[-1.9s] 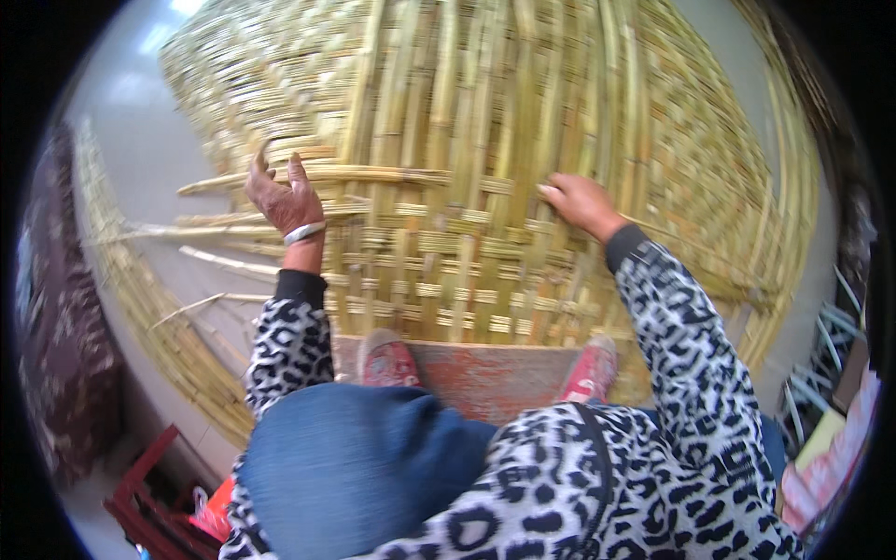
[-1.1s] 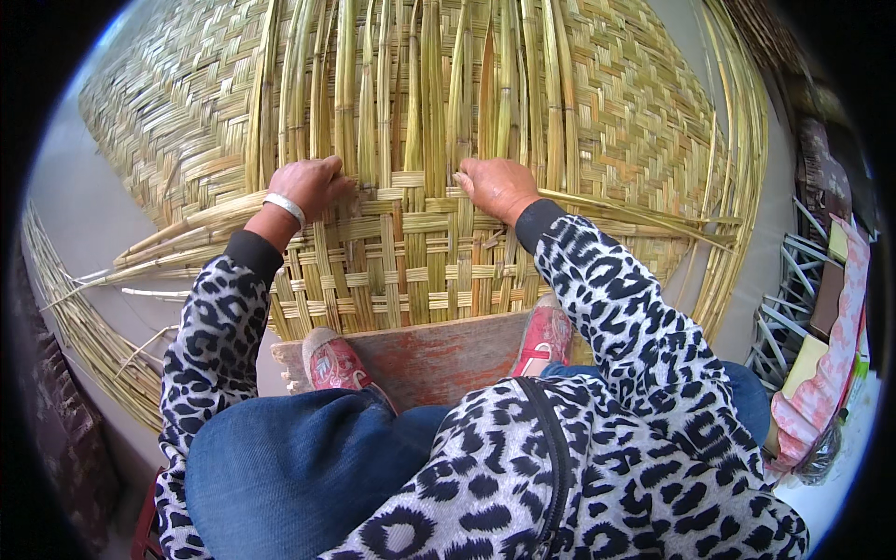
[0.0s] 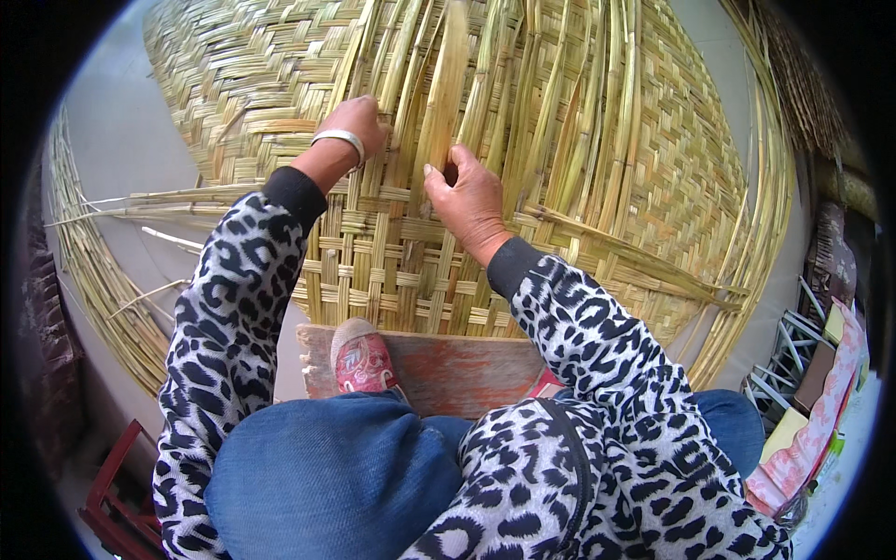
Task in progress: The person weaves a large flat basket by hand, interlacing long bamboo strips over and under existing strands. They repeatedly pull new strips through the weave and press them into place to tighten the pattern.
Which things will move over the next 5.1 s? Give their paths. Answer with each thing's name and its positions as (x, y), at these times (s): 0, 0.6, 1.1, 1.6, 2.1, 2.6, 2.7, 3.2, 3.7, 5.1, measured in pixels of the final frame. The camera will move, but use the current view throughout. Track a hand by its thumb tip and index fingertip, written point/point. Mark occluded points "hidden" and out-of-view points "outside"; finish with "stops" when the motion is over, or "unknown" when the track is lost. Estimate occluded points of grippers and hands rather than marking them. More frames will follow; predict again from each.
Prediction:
long flat bamboo strip: (448, 77) (471, 69) (385, 63) (254, 117) (259, 120) (245, 161) (248, 163) (247, 164) (293, 93) (192, 141)
left hand: (385, 125)/(370, 112) (402, 128)/(382, 118) (379, 122)/(376, 111) (291, 137)/(290, 123) (294, 109)/(301, 114) (273, 152)/(273, 153) (273, 151)/(271, 153) (259, 148)/(261, 156) (306, 96)/(316, 121) (308, 161)/(308, 150)
right hand: (427, 167)/(442, 166) (420, 161)/(431, 158) (404, 177)/(402, 161) (406, 177)/(408, 159) (414, 172)/(412, 158) (421, 196)/(406, 188) (423, 197)/(407, 186) (420, 192)/(404, 179) (332, 152)/(340, 149) (371, 195)/(348, 171)

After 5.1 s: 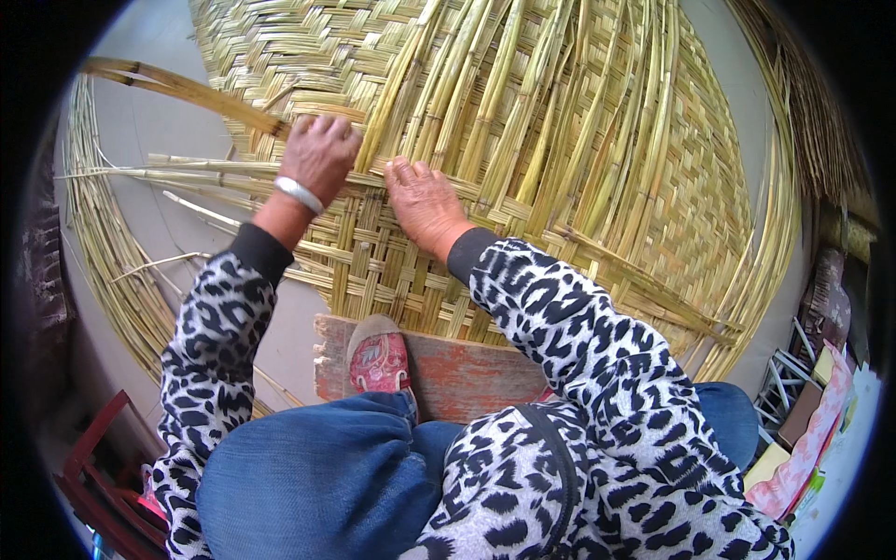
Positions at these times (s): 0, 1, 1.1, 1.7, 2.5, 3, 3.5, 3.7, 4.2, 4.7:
long flat bamboo strip: (238, 109) (299, 151) (299, 151) hidden hidden hidden hidden hidden hidden hidden
long flat bamboo strip: (637, 269) (634, 255) (638, 253) (656, 282) (666, 269) (639, 129) (619, 137) (618, 140) hidden hidden
yellow-green bamboo strip: hidden hidden hidden hidden hidden (639, 202) (645, 190) (646, 194) (649, 190) (666, 213)
left hand: (351, 151)/(352, 140) (355, 213)/(358, 169) (352, 212)/(356, 170) (575, 242)/(569, 224) (573, 235)/(558, 221) (571, 194)/(554, 180) (574, 185)/(570, 180) (572, 186)/(562, 183) (586, 169)/(582, 168) (578, 176)/(574, 180)
right hand: (408, 195)/(389, 167) (633, 255)/(621, 253) (634, 254)/(623, 252) (623, 257)/(620, 250) (664, 259)/(662, 256) (660, 214)/(651, 206) (628, 200)/(628, 203) (628, 197)/(626, 200) (621, 197)/(623, 196) (633, 193)/(626, 199)

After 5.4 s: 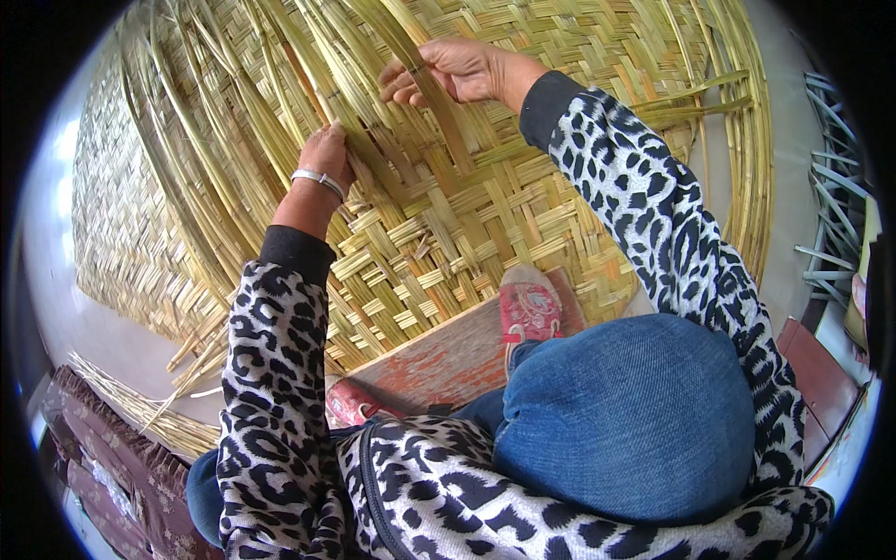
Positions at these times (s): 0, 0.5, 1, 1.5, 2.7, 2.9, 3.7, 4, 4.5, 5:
long flat bamboo strip: hidden (451, 48) (536, 58) (559, 89) (567, 100) stops
yellow-green bamboo strip: (417, 70) (421, 77) (445, 85) (445, 85) (445, 85) (445, 85) (445, 85) (445, 85) hidden hidden
thin pale bamboo strip: hidden hidden hidden hidden (707, 154) (707, 154) (707, 154) (707, 154) (707, 154) (693, 111)
left hand: (346, 120)/(360, 116) (387, 135)/(396, 138) (397, 158)/(387, 149) (399, 168)/(362, 142) (390, 195)/(360, 198) (399, 196)/(361, 194) (393, 180)/(361, 191) (383, 185)/(359, 194) (369, 195)/(352, 197) (359, 200)/(344, 204)
right hand: (400, 56)/(383, 77) (426, 61)/(422, 69) (484, 93)/(482, 101) (501, 112)/(500, 122) (462, 167)/(459, 164) (439, 188)/(424, 171) (434, 201)/(419, 174) (449, 203)/(430, 174) (666, 205)/(673, 195) (690, 203)/(695, 206)

